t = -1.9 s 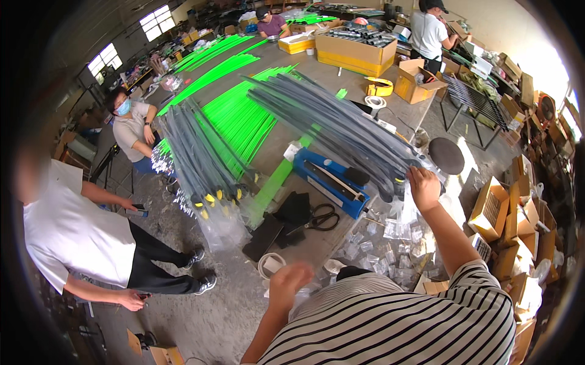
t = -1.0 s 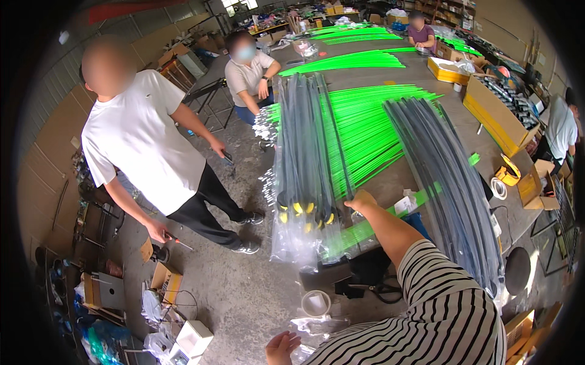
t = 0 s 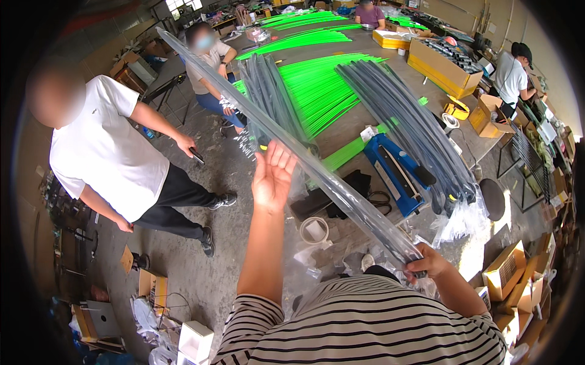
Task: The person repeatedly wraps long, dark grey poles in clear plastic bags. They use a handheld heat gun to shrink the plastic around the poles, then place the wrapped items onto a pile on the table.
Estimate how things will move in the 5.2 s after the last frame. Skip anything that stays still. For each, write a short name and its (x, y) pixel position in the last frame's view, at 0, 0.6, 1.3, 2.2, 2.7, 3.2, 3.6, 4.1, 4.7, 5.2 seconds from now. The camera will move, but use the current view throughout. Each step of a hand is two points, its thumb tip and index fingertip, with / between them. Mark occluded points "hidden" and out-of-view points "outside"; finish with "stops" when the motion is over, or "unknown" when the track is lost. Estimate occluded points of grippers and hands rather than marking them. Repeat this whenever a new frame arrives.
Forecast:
dark grey pole in clear plastic sleeve: (297, 153) (308, 162) (316, 173) (307, 175) (314, 198) (333, 217) (341, 220) (336, 222) (327, 229) (321, 213)
left hand: (254, 155)/(277, 142) (305, 171)/(310, 165) (375, 218)/(377, 204) (332, 195)/(332, 190) (334, 212)/(334, 206) (261, 222)/(263, 220) (253, 229)/(257, 226) (255, 232)/(257, 228) (272, 235)/(274, 233) (292, 221)/(294, 220)
right hand: (409, 265)/(403, 265) (440, 252)/(434, 262) (437, 243)/(429, 252) (437, 250)/(431, 258) (431, 239)/(419, 254) (447, 211)/(437, 210) (464, 197)/(461, 198) (446, 199)/(442, 203) (434, 197)/(429, 201) (423, 170)/(418, 174)

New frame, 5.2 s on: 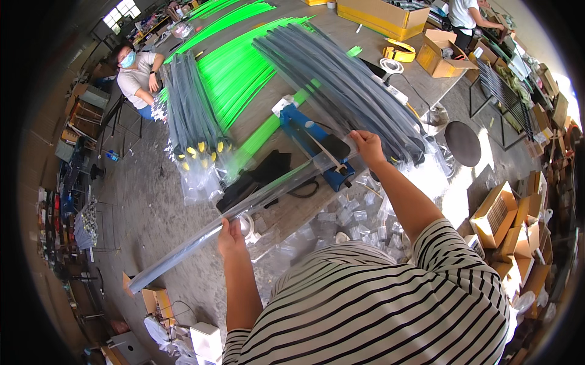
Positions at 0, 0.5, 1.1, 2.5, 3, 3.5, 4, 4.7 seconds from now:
dark grey pole in clear plastic sleeve: (242, 208) (243, 208) (244, 206) (254, 205) (244, 205) (215, 189) (350, 67) hidden
left hand: (222, 220)/(226, 218) (229, 214)/(233, 213) (231, 213)/(236, 213) (236, 215)/(241, 215) (221, 218)/(230, 217) (233, 230)/(240, 220) (223, 223)/(229, 219) (225, 286)/(229, 282)
right hand: (353, 133)/(350, 138) (354, 126)/(354, 126) (363, 165)/(351, 153) (360, 178)/(351, 168) (343, 208)/(332, 199) (339, 231)/(335, 216) (406, 115)/(410, 111) (220, 142)/(228, 139)

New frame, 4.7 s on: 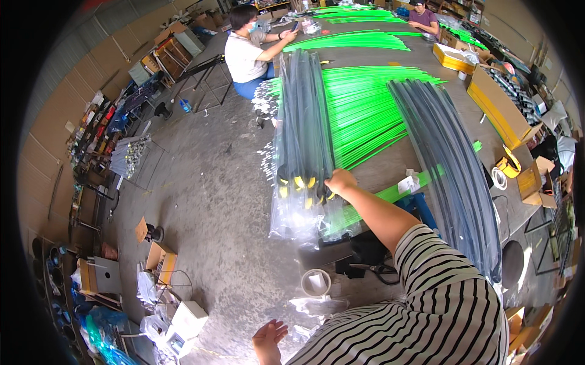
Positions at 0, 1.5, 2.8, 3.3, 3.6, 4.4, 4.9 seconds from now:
dark grey pole in clear plastic sleeve: (324, 123) (281, 254) (326, 295) (325, 301) (324, 302) (326, 286) (330, 281)
left hand: (272, 326)/(274, 320) (270, 258)/(281, 256) (279, 270)/(282, 265) (277, 277)/(280, 271) (275, 278)/(279, 274) (289, 280)/(289, 276) (302, 281)/(301, 277)
right hand: (326, 180)/(334, 179) (410, 356)/(398, 351) (464, 305)/(452, 304) (450, 308)/(451, 306) (453, 300)/(455, 297) (442, 282)/(444, 266) (444, 261)/(442, 255)

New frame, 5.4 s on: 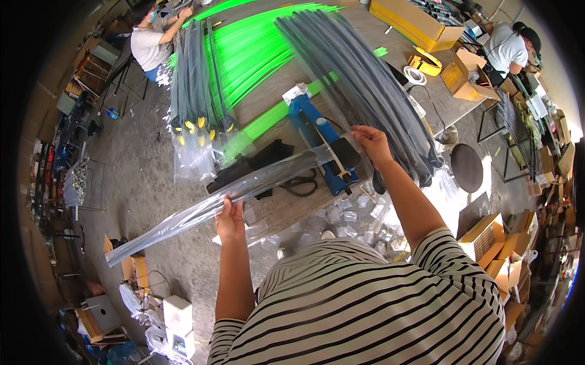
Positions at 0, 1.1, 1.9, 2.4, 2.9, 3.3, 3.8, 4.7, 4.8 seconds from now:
dark grey pole in clear plastic sleeve: (238, 192) (241, 193) (247, 189) (249, 188) (247, 187) (235, 186) (183, 194) hidden hidden
left hand: (226, 201)/(223, 197) (235, 201)/(231, 196) (236, 197)/(233, 192) (236, 198)/(232, 192) (236, 196)/(234, 190) (222, 198)/(223, 191) (209, 219)/(212, 201) (199, 230)/(202, 225) (199, 232)/(202, 227)
right hand: (357, 135)/(353, 129) (330, 174)/(333, 147) (370, 173)/(358, 160) (366, 182)/(354, 174) (364, 183)/(355, 174) (346, 205)/(337, 191) (291, 253)/(285, 229) (241, 96)/(251, 89) (234, 103)/(246, 95)

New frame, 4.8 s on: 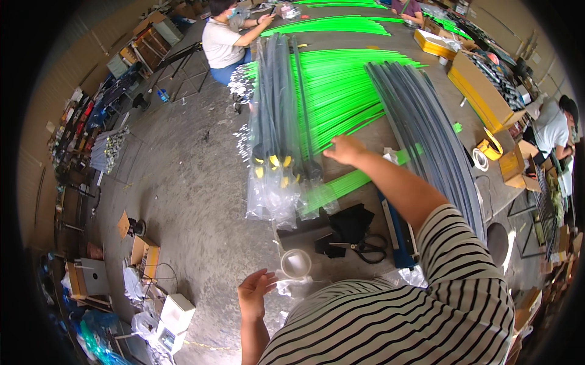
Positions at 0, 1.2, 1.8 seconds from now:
left hand: (264, 277)/(266, 271) (273, 141)/(264, 152) (277, 127)/(279, 132)
right hand: (325, 153)/(336, 146) (294, 144)/(296, 151) (288, 136)/(283, 141)

